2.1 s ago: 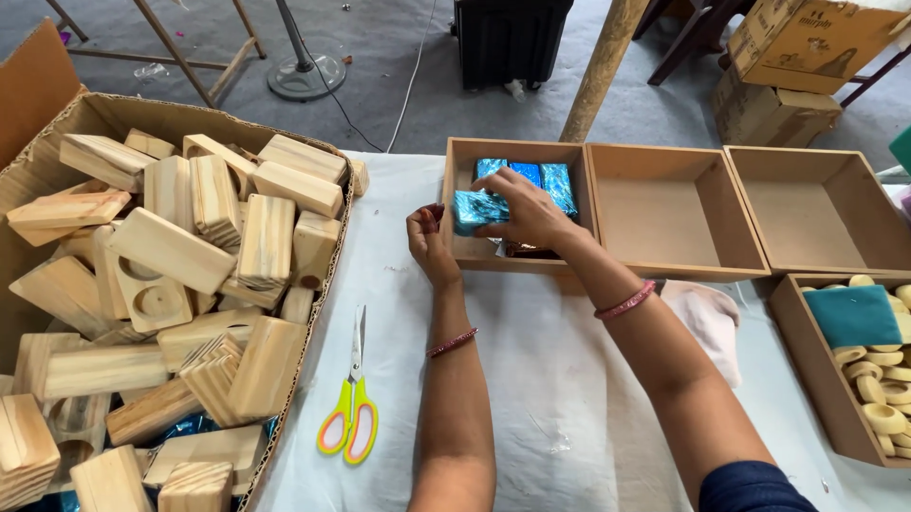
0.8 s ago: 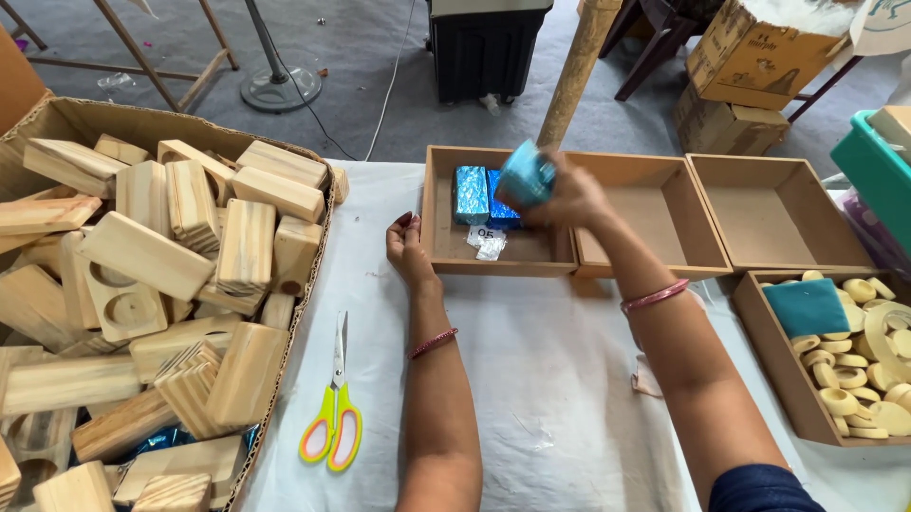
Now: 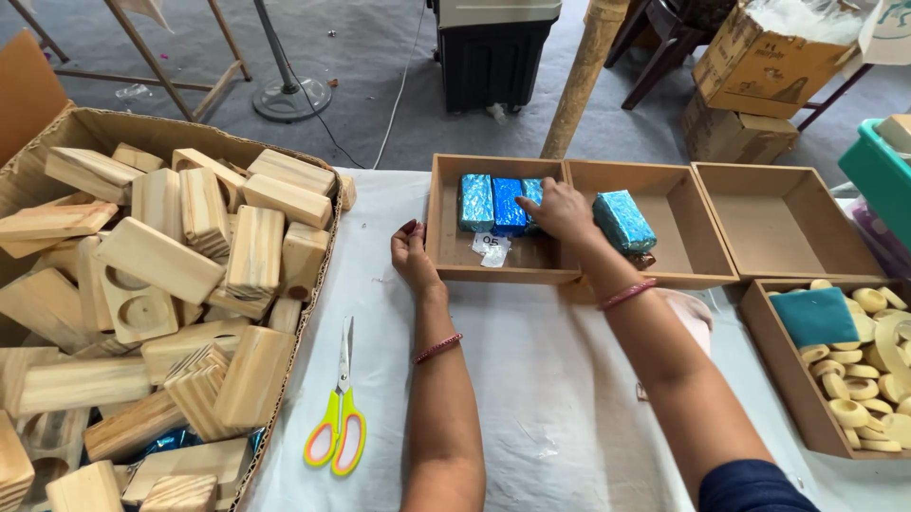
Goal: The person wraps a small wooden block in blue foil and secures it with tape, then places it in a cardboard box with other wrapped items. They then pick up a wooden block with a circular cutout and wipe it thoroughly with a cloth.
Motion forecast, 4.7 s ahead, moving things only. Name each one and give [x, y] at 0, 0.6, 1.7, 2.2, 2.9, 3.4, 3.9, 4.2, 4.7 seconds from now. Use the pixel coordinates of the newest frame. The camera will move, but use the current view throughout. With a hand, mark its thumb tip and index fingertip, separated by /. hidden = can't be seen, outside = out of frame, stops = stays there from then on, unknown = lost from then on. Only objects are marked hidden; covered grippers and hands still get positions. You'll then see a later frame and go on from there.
light blue foil-wrapped block: [475, 201] [463, 205] [459, 199] [457, 196] [474, 208] [466, 208] [469, 244] stops
light blue foil-wrapped block: [532, 196] [523, 198] [521, 201] [521, 201] [537, 198] [527, 198] [489, 197] [475, 187] [473, 186]
dark blue foil-wrapped block: [508, 203] [493, 205] [490, 197] [491, 191] [502, 199] [496, 196] [478, 220] [468, 210] [470, 208]
right hand: [520, 199]/[544, 185] [476, 244]/[513, 200] [467, 242]/[476, 230] [446, 244]/[439, 205] [469, 225]/[517, 171] [451, 228]/[495, 178] [498, 269]/[462, 215] [503, 259]/[449, 222] [468, 227]/[479, 173]

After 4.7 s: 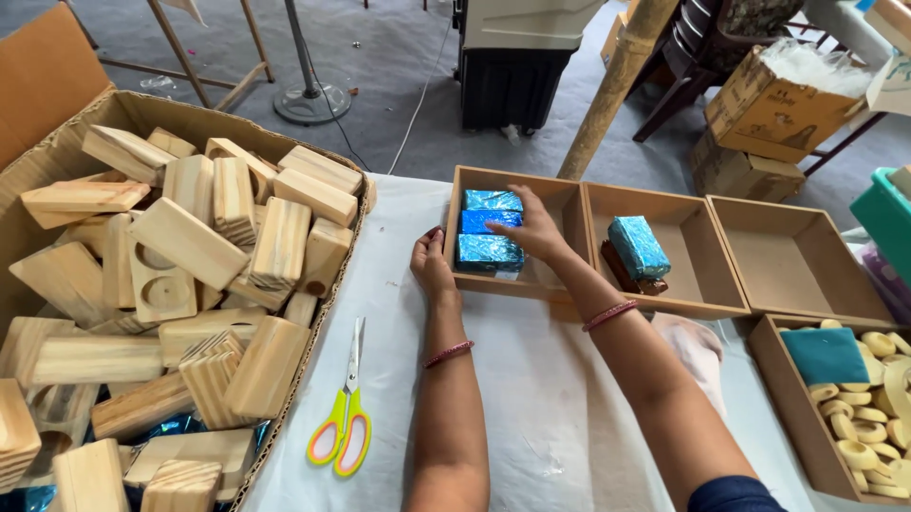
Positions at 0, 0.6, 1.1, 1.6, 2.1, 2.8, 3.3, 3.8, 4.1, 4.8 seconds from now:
light blue foil-wrapped block: [638, 246] [638, 246] [638, 246] [592, 204] [550, 231] [545, 216] stops
copper foil-wrapped block: [631, 273] [631, 273] [631, 273] [631, 273] [631, 273] [631, 273] [639, 245] [557, 259] [558, 259] [583, 174]
right hand: [485, 241]/[499, 189] [482, 268]/[494, 207] [562, 210]/[590, 181] [587, 227]/[598, 176] [539, 221]/[554, 207] [543, 243]/[547, 210] [635, 270]/[650, 237] [567, 278]/[551, 243] [569, 279]/[551, 242] [582, 198]/[602, 166]

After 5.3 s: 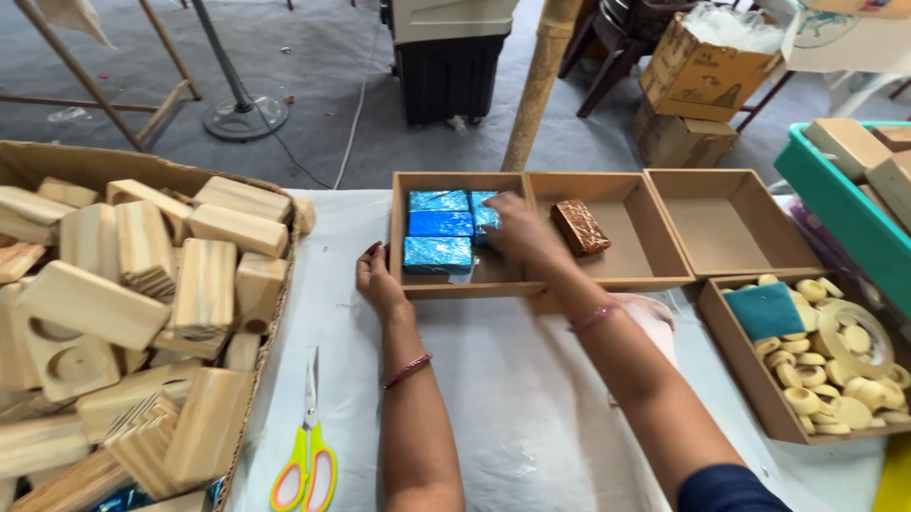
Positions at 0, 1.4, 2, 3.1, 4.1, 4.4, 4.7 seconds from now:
light blue foil-wrapped block: [487, 215] [638, 250] stops
light blue foil-wrapped block: [437, 255] [451, 262] [454, 257] [616, 290] stops
light blue foil-wrapped block: [438, 202] [438, 202] [438, 202] [460, 215] [718, 437] stops
dark blue foil-wrapped block: [440, 225] [437, 229] [453, 229] [490, 237] [676, 289] stops
shallow brown cardboard box: [464, 233] [464, 233] [464, 233] [464, 233] [385, 95] [59, 147] outside
left hand: [378, 247]/[381, 243] [447, 280]/[435, 244] [458, 271]/[438, 240] [437, 232]/[416, 204] [384, 103]/[387, 83] unknown
right hand: [491, 223]/[488, 207] [461, 250]/[451, 229] [471, 241]/[465, 219] [508, 252]/[506, 214] [619, 237]/[655, 195] [634, 256]/[672, 212] [628, 288]/[654, 227]

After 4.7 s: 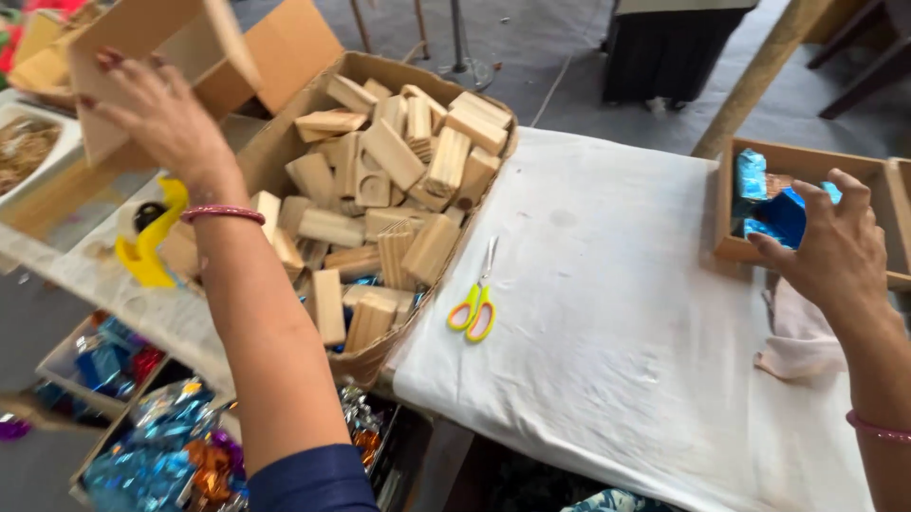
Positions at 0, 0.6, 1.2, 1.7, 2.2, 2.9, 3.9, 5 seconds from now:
light blue foil-wrapped block: [833, 192] [833, 192] [833, 192] [833, 192] [833, 192] [833, 192] [833, 192] [604, 176]
light blue foil-wrapped block: [750, 176] [750, 176] [796, 157] [761, 102] [650, 147] [629, 158] [563, 160] [546, 165]
dark blue foil-wrapped block: [781, 215] [678, 195] [600, 181] [597, 174] [594, 165] [588, 164] [533, 158] [520, 161]
copper foil-wrapped block: [779, 185] [779, 185] [779, 185] [779, 185] [779, 185] [667, 133] [591, 167] [574, 171]
left hand: [186, 94]/[168, 56] [577, 194]/[571, 143] [595, 178]/[565, 166] [599, 214]/[575, 172] [603, 214]/[598, 179] [602, 212]/[606, 186] [537, 186]/[514, 165] [589, 206]/[525, 160]
right hand: [753, 245]/[798, 190] [654, 212]/[681, 179] [674, 203]/[691, 187] [683, 159]/[707, 140] [631, 183]/[641, 167] [635, 177]/[659, 144] [582, 186]/[591, 169] [606, 195]/[618, 174]

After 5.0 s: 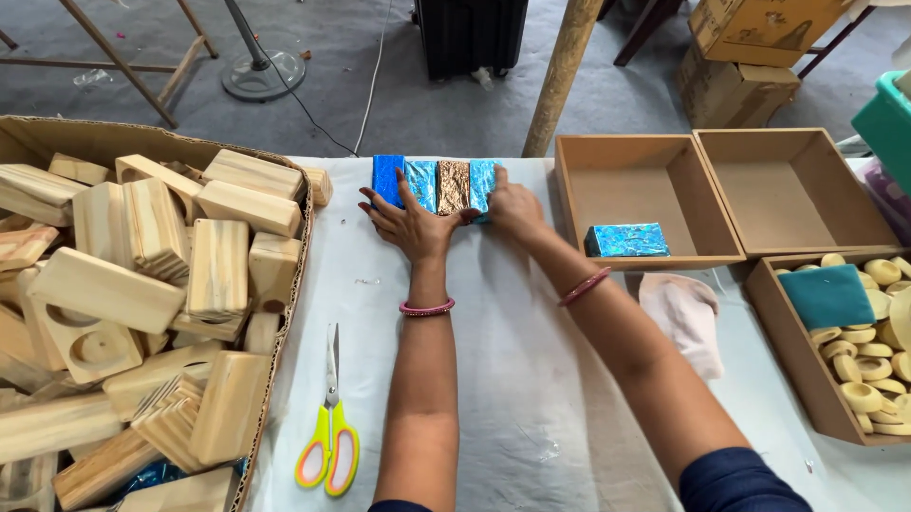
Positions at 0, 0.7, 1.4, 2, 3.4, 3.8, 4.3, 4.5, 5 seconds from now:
light blue foil-wrapped block: [626, 240] [604, 171] [502, 188] [513, 191] stops
wooden block with circular cutout: [317, 186] [317, 186] [317, 186] hidden [505, 297] [513, 296] [520, 284] [510, 319] [517, 322]
left hand: [477, 212]/[394, 172] [489, 232]/[429, 168] [486, 218]/[424, 167] [324, 177]/[315, 167] [477, 222]/[418, 199] [466, 217]/[421, 203] [504, 263]/[477, 232] [451, 224]/[422, 210] [403, 189]/[372, 164]
right hand: [493, 193]/[500, 167] [603, 202]/[615, 158] [495, 181]/[514, 158] [454, 272]/[447, 245] [512, 328]/[524, 280] [515, 319]/[534, 274] [522, 320]/[548, 275] [517, 342]/[540, 287] [524, 351]/[534, 303]

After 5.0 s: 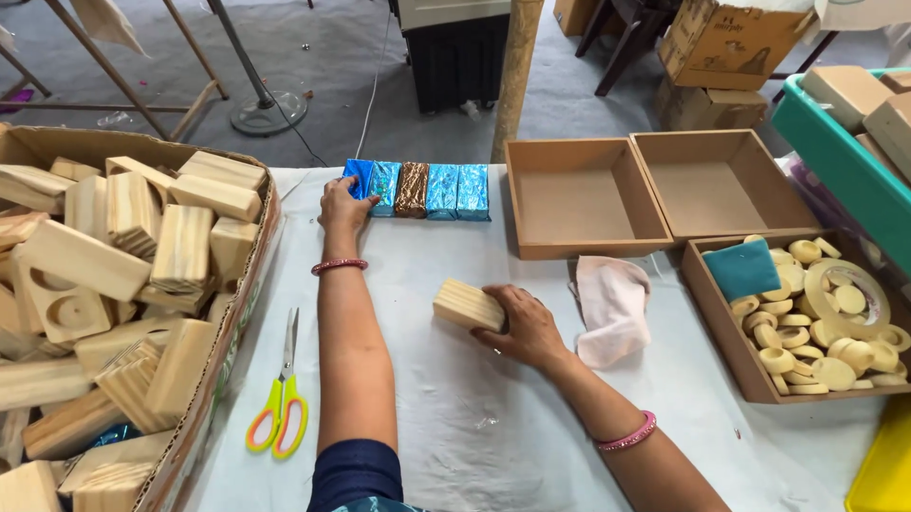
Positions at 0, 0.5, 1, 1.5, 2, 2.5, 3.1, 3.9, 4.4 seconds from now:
wooden block with circular cutout: [470, 306] [467, 307] [465, 306] [469, 298] [489, 277] [498, 296] [489, 289] [499, 286] [502, 279]
pale pink cloth: [612, 310] [612, 310] [612, 310] [612, 310] [612, 310] [528, 307] [497, 294] [540, 299] [514, 296]
left hand: [380, 198]/[354, 178] [421, 189]/[400, 165] [432, 190]/[404, 168] [438, 204]/[426, 186] [481, 263]/[500, 261] [479, 279]/[503, 278] [492, 280]/[510, 269] [481, 278]/[494, 255] [469, 279]/[500, 261]
right hand: [476, 333]/[487, 290] [473, 332]/[484, 291] [472, 331]/[481, 290] [477, 320]/[492, 276] [521, 293]/[536, 281] [538, 319]/[532, 295] [503, 321]/[504, 282] [549, 298]/[546, 276] [506, 328]/[509, 300]

